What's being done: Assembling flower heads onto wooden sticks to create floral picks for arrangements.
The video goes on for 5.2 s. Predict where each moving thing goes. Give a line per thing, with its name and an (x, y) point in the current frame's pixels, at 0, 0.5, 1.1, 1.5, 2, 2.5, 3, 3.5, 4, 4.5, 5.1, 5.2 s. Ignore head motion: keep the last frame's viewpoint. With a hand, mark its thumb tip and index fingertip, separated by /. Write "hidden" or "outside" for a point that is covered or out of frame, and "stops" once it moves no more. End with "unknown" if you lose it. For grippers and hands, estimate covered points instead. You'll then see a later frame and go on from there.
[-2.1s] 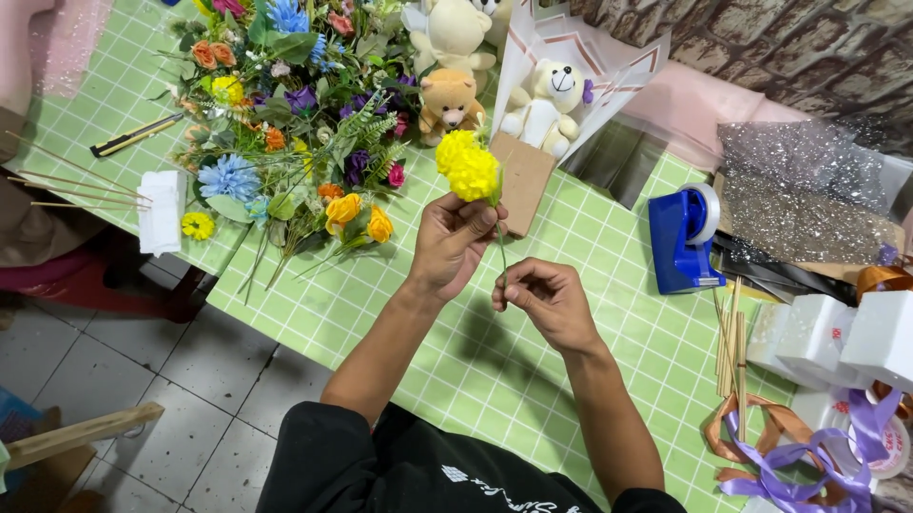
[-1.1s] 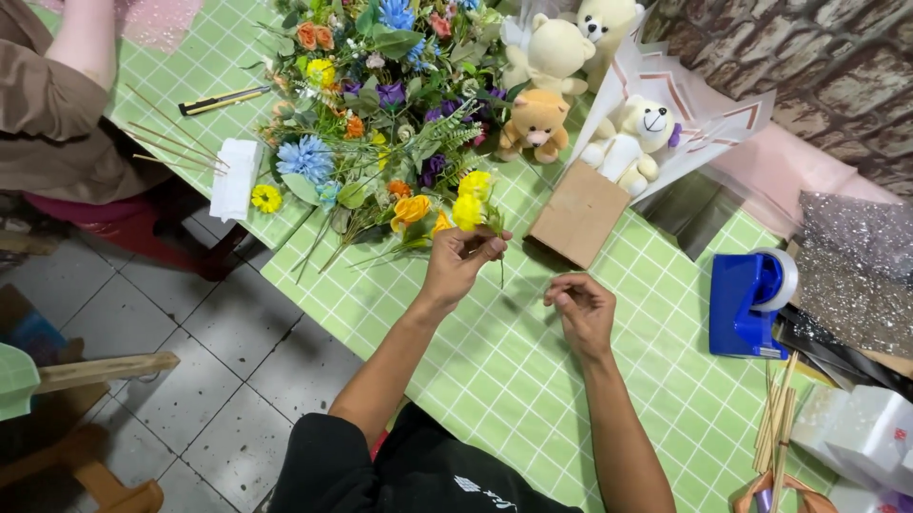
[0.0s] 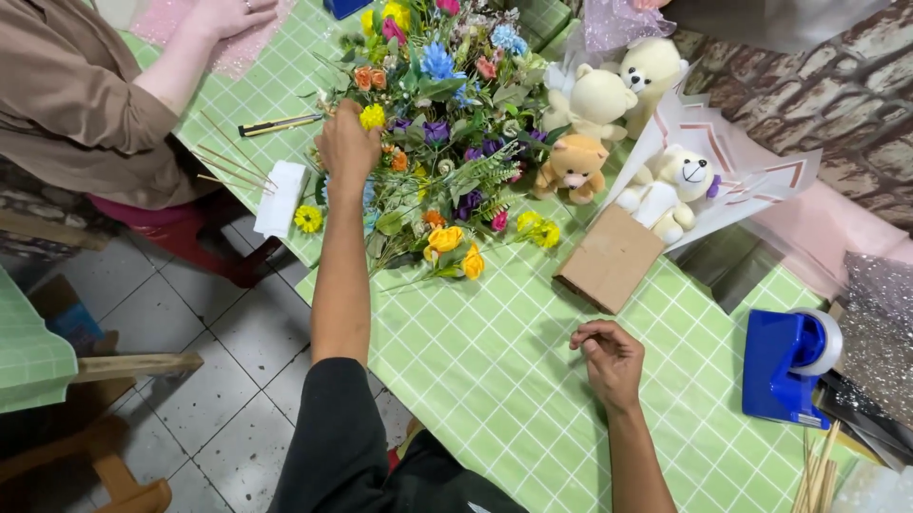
yellow flower on a leafy green stem: (372, 117) (364, 87) (330, 47) (396, 93) (563, 306) (625, 273) (619, 250) (628, 302) (610, 318) (600, 318) stops
left hand: (379, 130)/(360, 110) (358, 75)/(364, 84) (314, 32)/(321, 46) (371, 75)/(383, 76) (576, 278)/(574, 288) (627, 351)/(640, 313) (629, 297)/(619, 287) (623, 330)/(616, 325) (362, 211)/(365, 205) (318, 228)/(316, 221) (295, 216)/(315, 227) (297, 215)/(317, 227)
right hand: (586, 341)/(582, 330) (587, 336)/(582, 330) (586, 338)/(582, 332) (587, 337)/(581, 332) (611, 345)/(633, 324) (628, 343)/(614, 338) (617, 352)/(603, 342) (583, 355)/(580, 353) (560, 334)/(554, 328) stops

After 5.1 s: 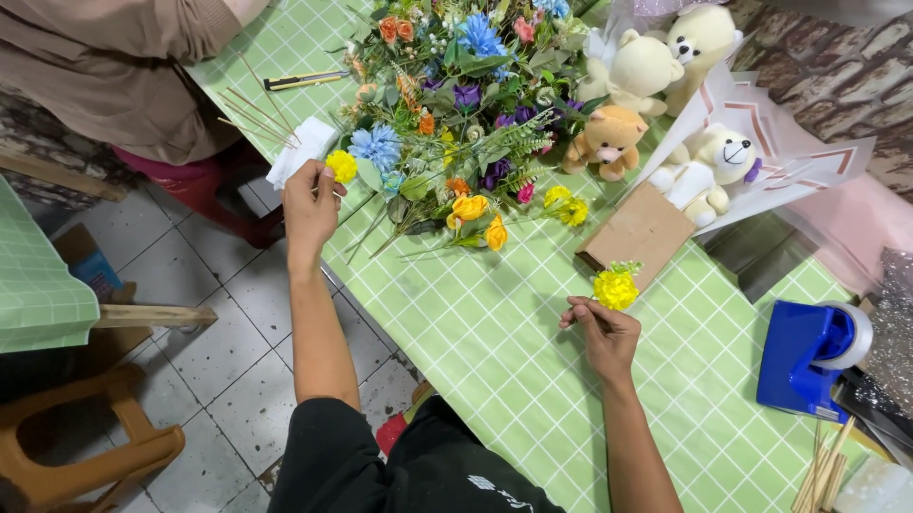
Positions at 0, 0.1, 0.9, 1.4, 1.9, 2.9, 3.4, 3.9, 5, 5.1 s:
yellow flower on a leafy green stem: (615, 288) (616, 287) (616, 271) (616, 245) (598, 240) (857, 328) (903, 369) (891, 375) (867, 356) (867, 356)
yellow flower head: (340, 167) (342, 167) (400, 175) (558, 278) (604, 295) (839, 379) (886, 421) (868, 413) (816, 397) (818, 399)
left hand: (320, 169)/(339, 182) (323, 168)/(342, 182) (386, 172)/(393, 186) (551, 270)/(553, 276) (597, 292)/(601, 296) (786, 326)/(816, 326) (852, 366)/(859, 374) (857, 369)/(853, 381) (856, 391)/(879, 399) (855, 392)/(878, 400)
right hand: (575, 307)/(573, 299) (576, 306)/(571, 299) (576, 305)/(570, 297) (578, 303)/(566, 295) (605, 321)/(644, 289) (847, 393)/(887, 385) (908, 437)/outside (900, 430)/outside (830, 407)/(869, 412) (831, 409)/(868, 413)

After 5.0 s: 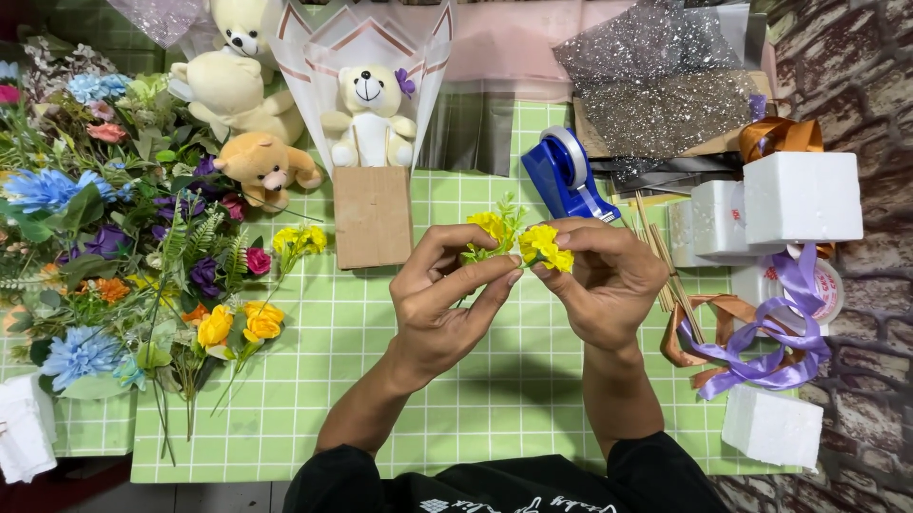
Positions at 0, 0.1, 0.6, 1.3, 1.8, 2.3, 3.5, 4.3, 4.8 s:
yellow flower on a leafy green stem: (489, 231) (489, 231) (481, 237) (486, 237) (498, 239) (495, 245) (493, 233) (508, 237) (531, 238)
yellow flower head: (545, 248) (546, 249) (540, 263) (540, 258) (547, 263) (546, 268) (543, 261) (560, 262) (529, 290)
left hand: (510, 262)/(518, 261) (510, 263)/(518, 262) (506, 266)/(516, 269) (509, 276)/(513, 270) (512, 271)/(518, 274) (509, 275)/(519, 281) (513, 271)/(518, 267) (504, 280)/(509, 286) (506, 265)/(512, 270)
right hand: (537, 264)/(561, 244) (538, 265)/(559, 247) (521, 263)/(543, 263) (530, 264)/(545, 253) (530, 274)/(559, 267) (531, 278)/(553, 277) (532, 269)/(555, 268) (554, 273)/(573, 267) (539, 326)/(571, 289)

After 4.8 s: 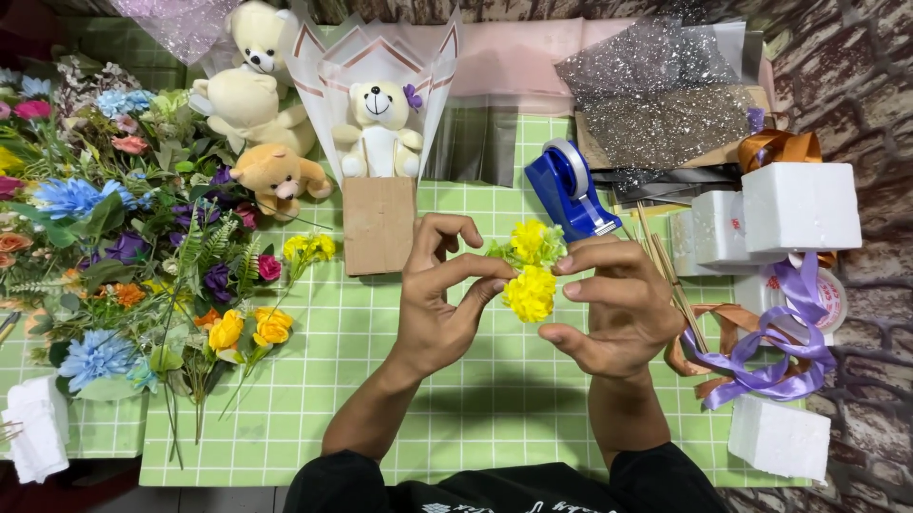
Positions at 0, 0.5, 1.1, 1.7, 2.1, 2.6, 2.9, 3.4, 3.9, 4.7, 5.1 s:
yellow flower on a leafy green stem: (531, 244) (552, 265) (549, 263) (562, 276) (559, 300) (557, 327) (556, 334) (553, 337) (560, 318) (553, 304) (543, 306)
yellow flower head: (529, 294) (525, 291) (525, 294) (532, 298) (545, 285) (539, 270) (543, 274) (549, 286) (551, 285) (562, 275) (549, 275)
left hand: (506, 270)/(513, 275) (513, 272)/(518, 275) (516, 274)/(524, 281) (527, 284)/(532, 292) (527, 289)/(531, 300) (533, 298)/(532, 309) (531, 306)/(535, 311) (534, 309)/(533, 316) (543, 321)/(534, 313) (536, 295)/(542, 290) (523, 284)/(532, 288)
right hand: (539, 329)/(570, 294) (539, 323)/(534, 309) (524, 328)/(536, 306) (531, 306)/(538, 317) (537, 279)/(555, 281) (551, 268)/(543, 269) (544, 285)/(547, 272) (550, 291)/(557, 289) (554, 284)/(560, 284) (563, 271)/(571, 275) (546, 275)/(557, 279)

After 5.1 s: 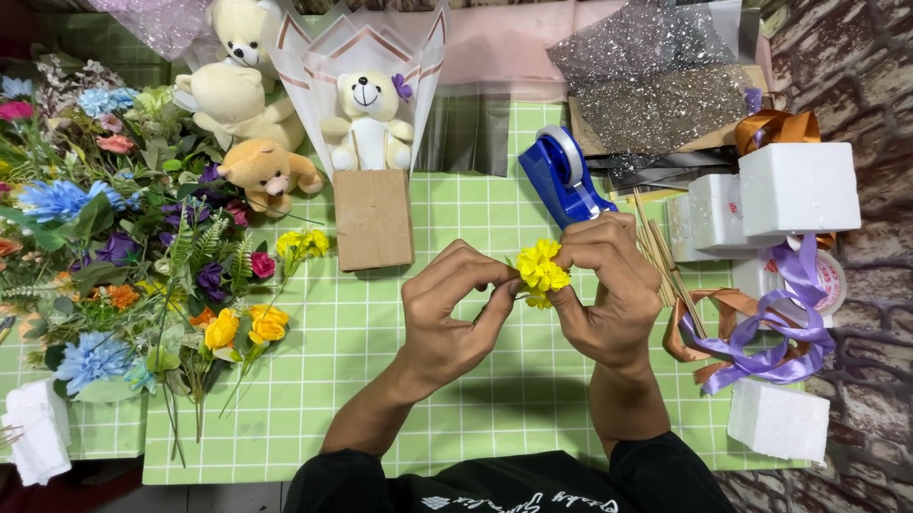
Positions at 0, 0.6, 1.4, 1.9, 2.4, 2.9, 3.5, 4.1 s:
yellow flower on a leafy green stem: (536, 296) (525, 289) stops
yellow flower head: (542, 265) (535, 263) (527, 260) (524, 260) (534, 249) (526, 260) stops
left hand: (516, 275)/(524, 279) (508, 270)/(518, 277) (498, 270)/(508, 277) stops
right hand: (539, 265)/(550, 269) (532, 256)/(540, 270) (525, 257)/(534, 268) (526, 255)/(530, 266) (535, 251)/(538, 254) (526, 255)/(532, 266) stops

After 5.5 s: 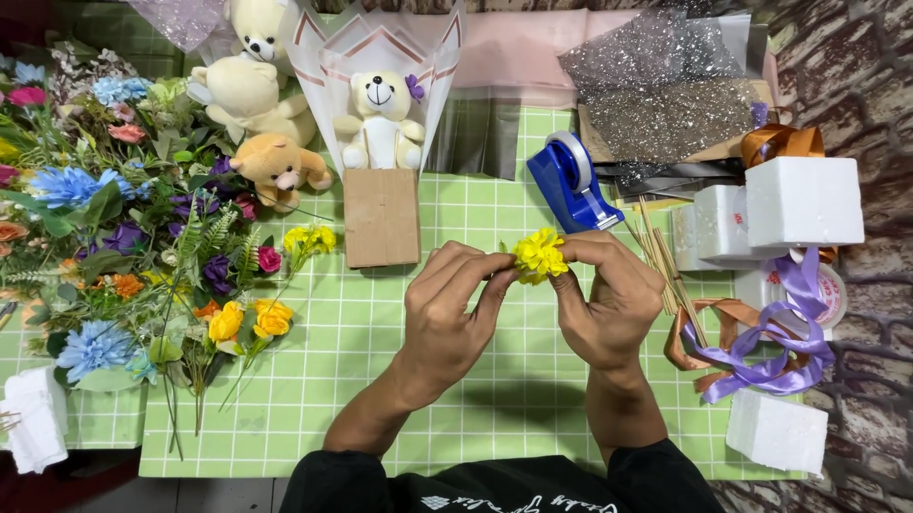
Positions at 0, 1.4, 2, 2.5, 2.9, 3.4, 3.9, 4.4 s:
yellow flower on a leafy green stem: (526, 275) (520, 283) (518, 276) (514, 277) (517, 266) (515, 249) stops
yellow flower head: (542, 254) (536, 261) (551, 281) (547, 282) (550, 260) (539, 241) stops
left hand: (510, 265)/(515, 262) (503, 267)/(513, 269) (513, 280)/(519, 284) (514, 279)/(521, 281) (513, 255)/(518, 258) (511, 236)/(515, 243) stops
right hand: (546, 249)/(550, 257) (537, 255)/(545, 265) (533, 281)/(541, 268) (529, 289)/(528, 276) (542, 253)/(531, 246) (533, 227)/(518, 230) (529, 228)/(519, 240) (540, 224)/(520, 237)

